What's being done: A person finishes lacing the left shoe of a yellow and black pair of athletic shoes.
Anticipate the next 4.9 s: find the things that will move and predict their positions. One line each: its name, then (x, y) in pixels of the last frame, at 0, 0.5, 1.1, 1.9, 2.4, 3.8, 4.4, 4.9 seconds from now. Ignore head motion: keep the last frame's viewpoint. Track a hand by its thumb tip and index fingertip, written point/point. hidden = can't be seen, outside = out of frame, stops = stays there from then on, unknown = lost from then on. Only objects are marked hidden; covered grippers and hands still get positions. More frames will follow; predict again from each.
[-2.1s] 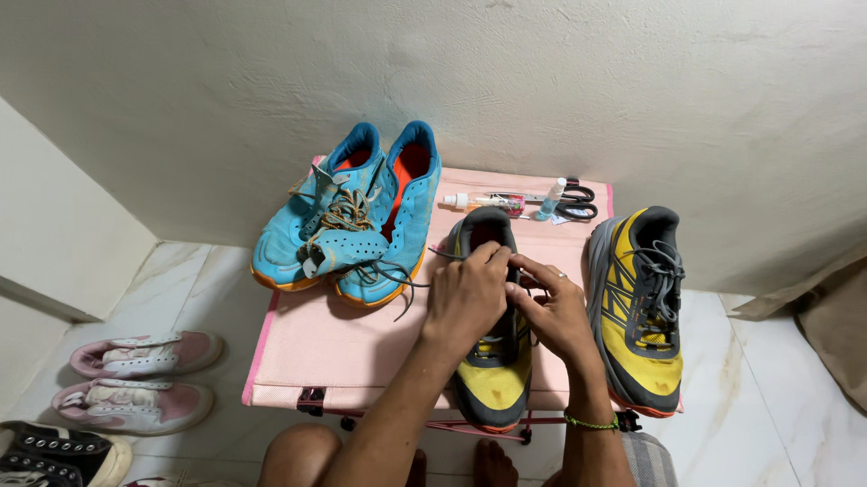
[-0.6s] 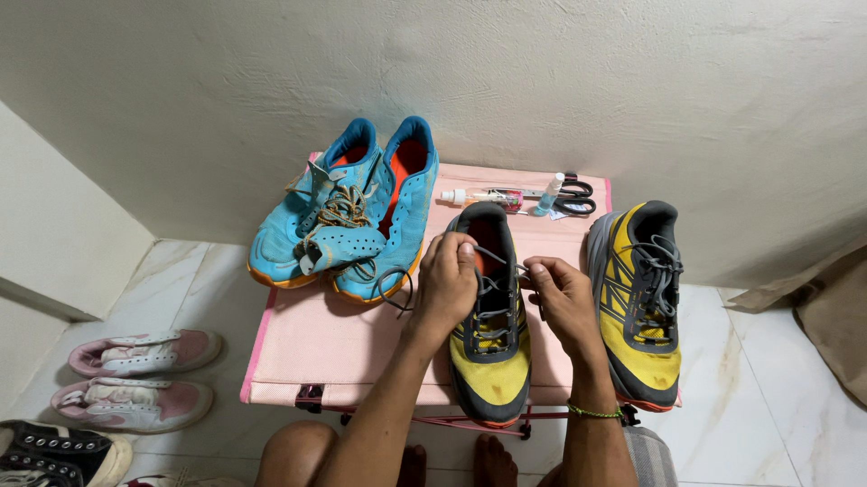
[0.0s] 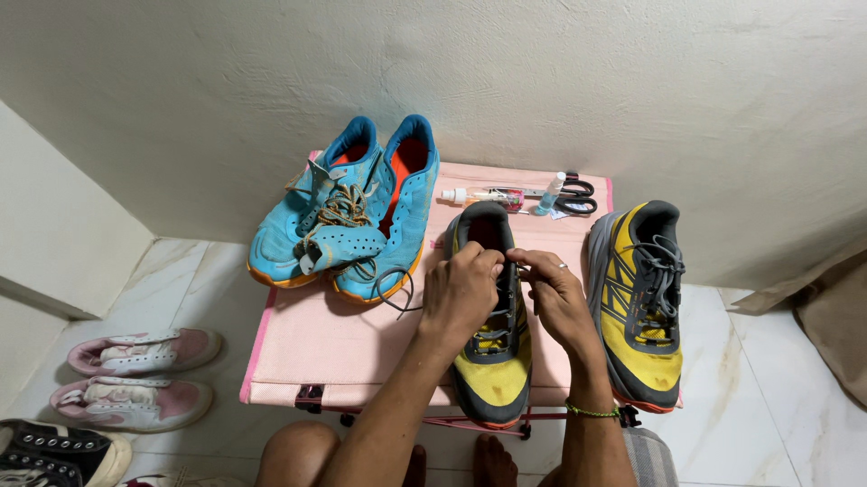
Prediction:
left hand: (499, 266)/(500, 263) (426, 269)/(432, 258) (442, 275)/(441, 259) (361, 234)/(308, 213) (455, 266)/(460, 269) (456, 269)/(463, 261) (463, 267)/(468, 259) (464, 264)/(467, 260)
right hand: (532, 272)/(508, 249) (526, 264)/(514, 249) (511, 279)/(510, 264) (464, 338)/(463, 331) (475, 280)/(484, 263) (478, 279)/(479, 266) (475, 280)/(476, 264) (486, 280)/(476, 262)

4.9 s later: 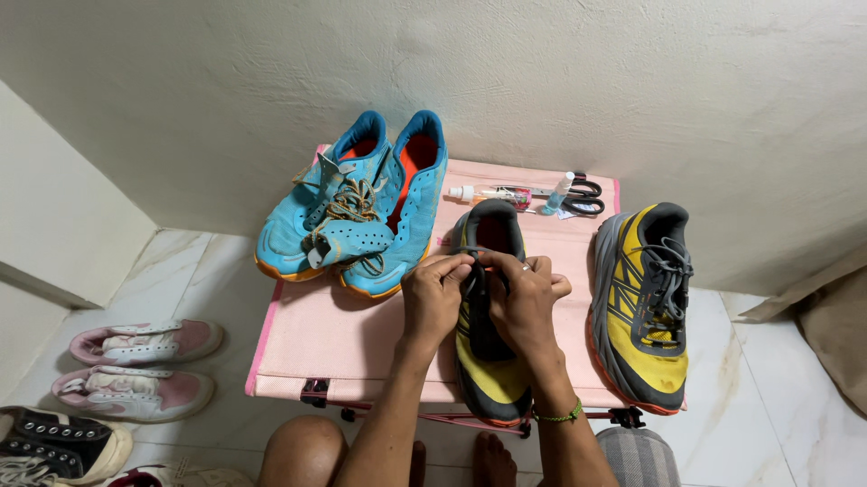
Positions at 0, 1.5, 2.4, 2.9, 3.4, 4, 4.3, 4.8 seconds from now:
left hand: (470, 261)/(474, 258) (511, 273)/(471, 231) (448, 245)/(450, 232) (523, 273)/(525, 263) (537, 280)/(528, 274) (445, 268)/(491, 231) (454, 253)/(491, 228) (472, 262)/(478, 250)
right hand: (491, 279)/(482, 260) (527, 261)/(529, 261) (572, 260)/(581, 257) (567, 266)/(567, 262) (545, 277)/(530, 275) (535, 276)/(535, 272) (523, 283)/(524, 270) (529, 278)/(532, 268)

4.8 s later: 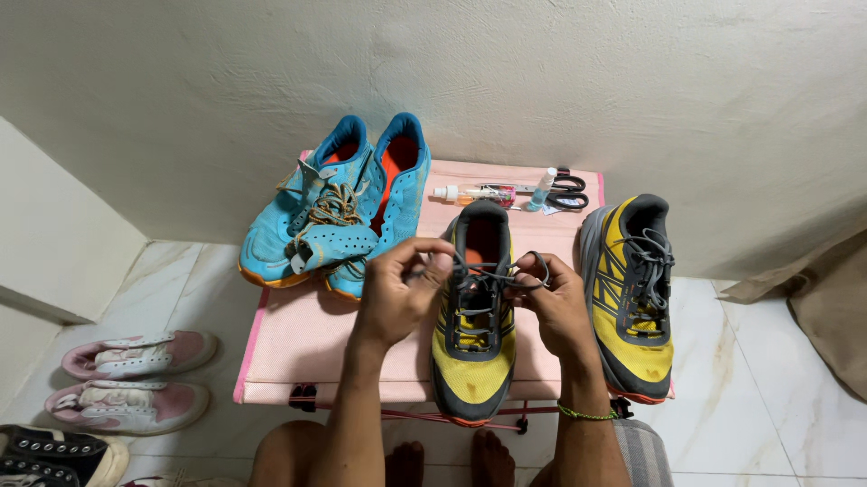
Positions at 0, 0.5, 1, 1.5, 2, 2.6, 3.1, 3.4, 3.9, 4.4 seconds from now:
left hand: (453, 261)/(458, 249) (345, 231)/(344, 241) (442, 258)/(450, 276) (398, 241)/(406, 251) (426, 244)/(442, 259) (400, 252)/(415, 257) (392, 247)/(413, 253) (376, 249)/(394, 254) (508, 258)/(523, 245) (508, 243)/(505, 244)
right hand: (515, 274)/(518, 264) (599, 270)/(604, 258) (510, 275)/(509, 273) (568, 254)/(577, 254) (527, 254)/(512, 276) (533, 267)/(529, 278) (562, 254)/(578, 255) (589, 254)/(605, 260) (518, 265)/(513, 257) (501, 257)/(500, 289)

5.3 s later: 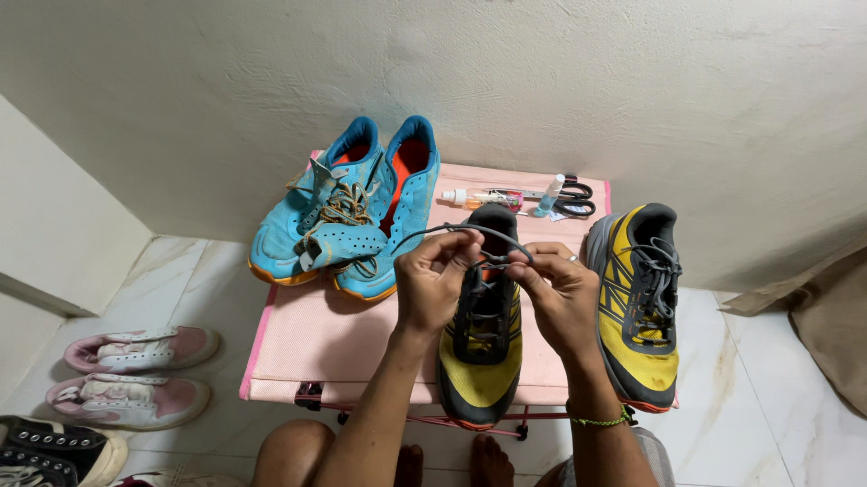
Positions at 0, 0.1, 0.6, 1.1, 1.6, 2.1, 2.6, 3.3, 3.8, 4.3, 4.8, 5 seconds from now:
left hand: (481, 245)/(480, 238) (462, 246)/(466, 240) (463, 253)/(471, 238) (459, 274)/(465, 272) (468, 258)/(473, 274) (480, 252)/(481, 265) (483, 260)/(492, 263) (483, 263)/(491, 257) (493, 263)/(494, 256) (487, 265)/(477, 257) (489, 272)/(487, 268) (483, 265)/(486, 258)
right hand: (507, 265)/(512, 259) (525, 261)/(525, 263) (516, 281)/(535, 253) (522, 301)/(521, 294) (511, 268)/(502, 285) (520, 258)/(500, 273) (491, 267)/(493, 264) (512, 263)/(494, 256) (498, 263)/(482, 259) (508, 255)/(487, 261) (495, 276)/(490, 267) (498, 263)/(488, 261)

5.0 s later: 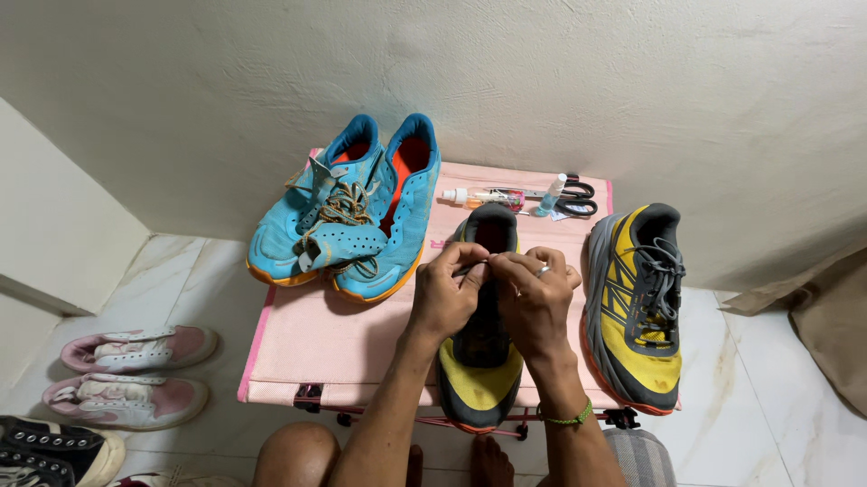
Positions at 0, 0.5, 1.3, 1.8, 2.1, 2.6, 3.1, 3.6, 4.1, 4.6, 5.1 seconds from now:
left hand: (484, 264)/(488, 257) (487, 259)/(489, 263) (452, 257)/(460, 262) (455, 257)/(459, 264) (438, 253)/(445, 270) (462, 271)/(467, 265) (436, 261)/(433, 274) (451, 259)/(449, 273) (448, 258)/(448, 270) (444, 261)/(441, 272) (497, 289)/(491, 264)
right hand: (500, 263)/(489, 260) (508, 260)/(504, 278) (513, 284)/(515, 289) (509, 289)/(512, 289) (527, 280)/(523, 282) (518, 279)/(520, 285) (522, 282)/(518, 287) (524, 284)/(519, 285) (532, 280)/(521, 280) (537, 286)/(527, 287) (502, 272)/(499, 251)

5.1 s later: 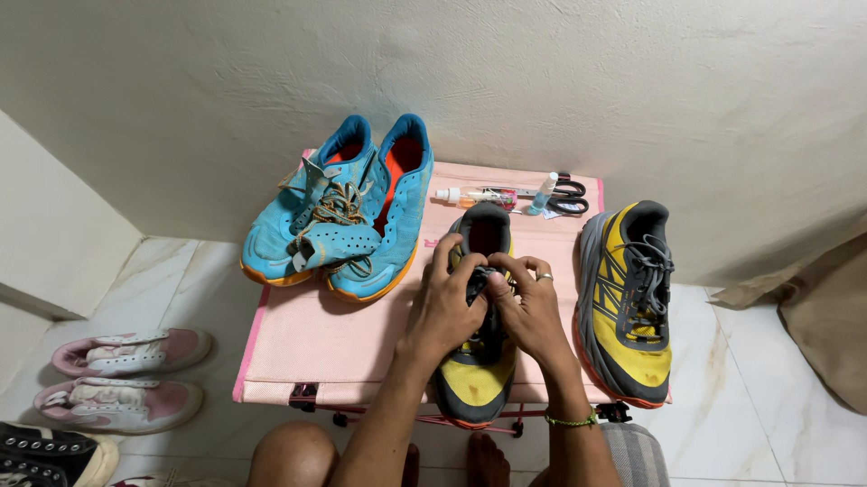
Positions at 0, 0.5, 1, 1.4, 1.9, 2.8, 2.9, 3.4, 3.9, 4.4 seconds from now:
yellow and black athletic shoe with gray laces: (478, 318) (477, 319) (477, 317) (478, 315) (481, 309) (480, 312) (479, 313) (478, 314) (443, 308) (442, 308)
small clear spray bottle with white nozzle: (477, 198) (477, 198) (477, 198) (477, 198) (475, 200) (502, 148) (518, 143) (534, 185) (515, 226) (512, 221)
left hand: (490, 289)/(483, 265) (498, 308)/(483, 257) (498, 300)/(481, 262) (501, 301)/(479, 268) (497, 297)/(474, 266) (498, 296)/(478, 265) (498, 296)/(479, 266) (473, 287)/(477, 261) (482, 292)/(476, 253) (484, 297)/(444, 234)
right hand: (495, 272)/(492, 252) (506, 272)/(496, 251) (502, 279)/(492, 256) (534, 235)/(529, 220) (480, 201)/(475, 188) (512, 175)/(510, 137) (530, 171)/(525, 136) (519, 212)/(534, 164) (518, 241)/(483, 192) (517, 237)/(477, 205)

